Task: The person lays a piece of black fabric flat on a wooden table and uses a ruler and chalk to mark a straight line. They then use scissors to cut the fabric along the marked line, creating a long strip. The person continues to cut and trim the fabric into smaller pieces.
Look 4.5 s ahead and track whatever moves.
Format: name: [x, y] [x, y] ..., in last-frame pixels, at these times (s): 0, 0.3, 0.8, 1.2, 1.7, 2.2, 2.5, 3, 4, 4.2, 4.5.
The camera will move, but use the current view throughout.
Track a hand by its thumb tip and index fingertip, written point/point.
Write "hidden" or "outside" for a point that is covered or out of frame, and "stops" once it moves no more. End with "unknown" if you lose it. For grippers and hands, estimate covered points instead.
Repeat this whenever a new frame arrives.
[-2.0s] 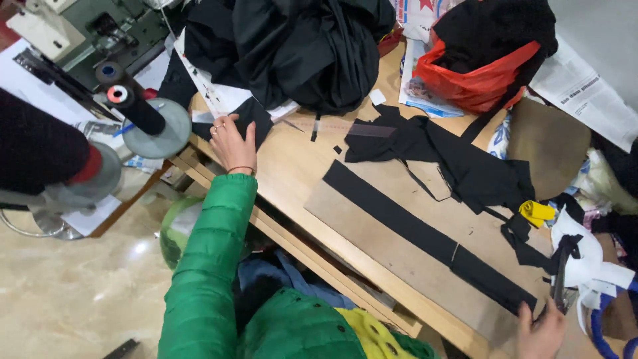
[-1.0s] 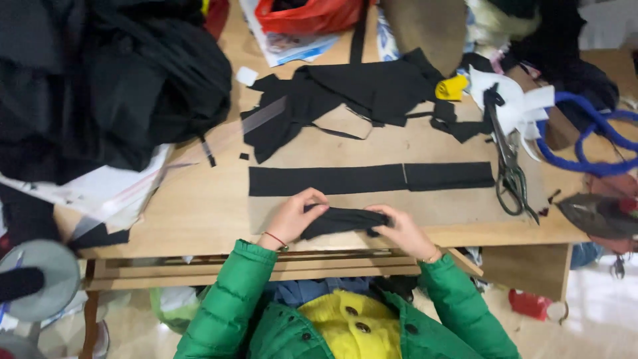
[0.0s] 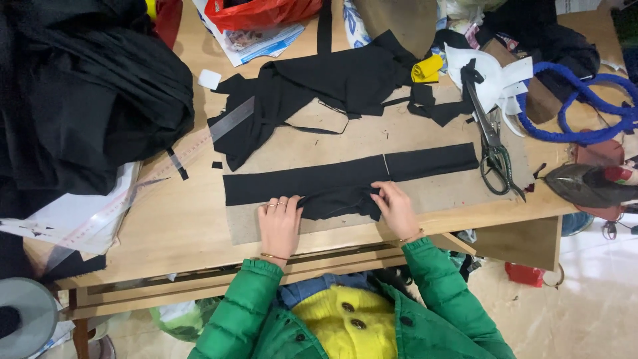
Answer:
short black fabric piece: [339, 203] [345, 203] [349, 202] [350, 202] [347, 202] [347, 203] [347, 205] [346, 160] [329, 175] stops
left hand: [302, 208]/[297, 200] [312, 225]/[311, 219] [331, 222]/[326, 203] [333, 222]/[326, 199] [323, 217]/[316, 207] [319, 219]/[310, 211] [315, 218]/[312, 215] [302, 159]/[297, 159] [290, 188]/[282, 191] [290, 183]/[274, 177] [306, 171]/[298, 159]
right hand: [374, 196]/[373, 187] [377, 194]/[376, 185] [388, 184]/[385, 179] [387, 186]/[384, 182] [379, 190]/[380, 185] [377, 192]/[381, 191] [385, 201]/[389, 197] [394, 159]/[391, 155] [370, 173]/[376, 175] [374, 164]/[378, 165] [362, 152]/[368, 147]

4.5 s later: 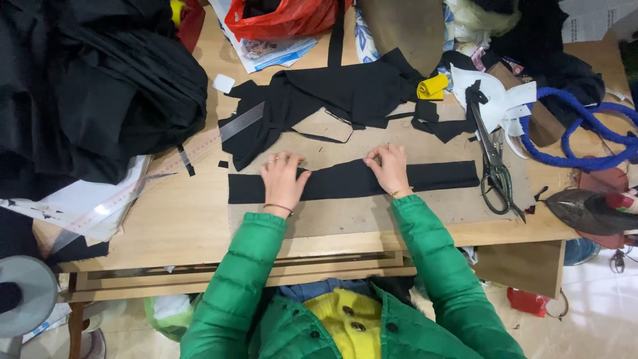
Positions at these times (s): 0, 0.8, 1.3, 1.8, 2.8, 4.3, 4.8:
short black fabric piece: [335, 181] [343, 187] [354, 191] [336, 131] [330, 151] [343, 170] [337, 183]
left hand: [309, 174]/[302, 162] [313, 195]/[309, 191] [358, 183]/[359, 173] [289, 144]/[293, 130] [289, 150]/[286, 142] [297, 163]/[300, 158] [296, 178]/[293, 177]
right hand: [365, 160]/[371, 155] [386, 202]/[380, 195] [383, 164]/[378, 157] [386, 139]/[381, 135] [371, 147]/[370, 142] [395, 171]/[391, 165] [376, 173]/[375, 166]

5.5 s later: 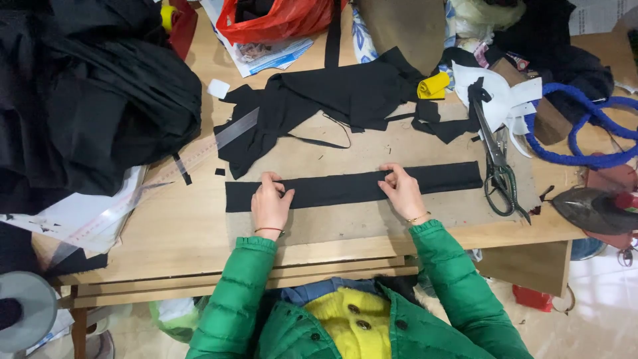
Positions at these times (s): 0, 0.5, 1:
right hand: [382, 184]/[382, 169] [421, 183]/[422, 172] [451, 196]/[453, 187]

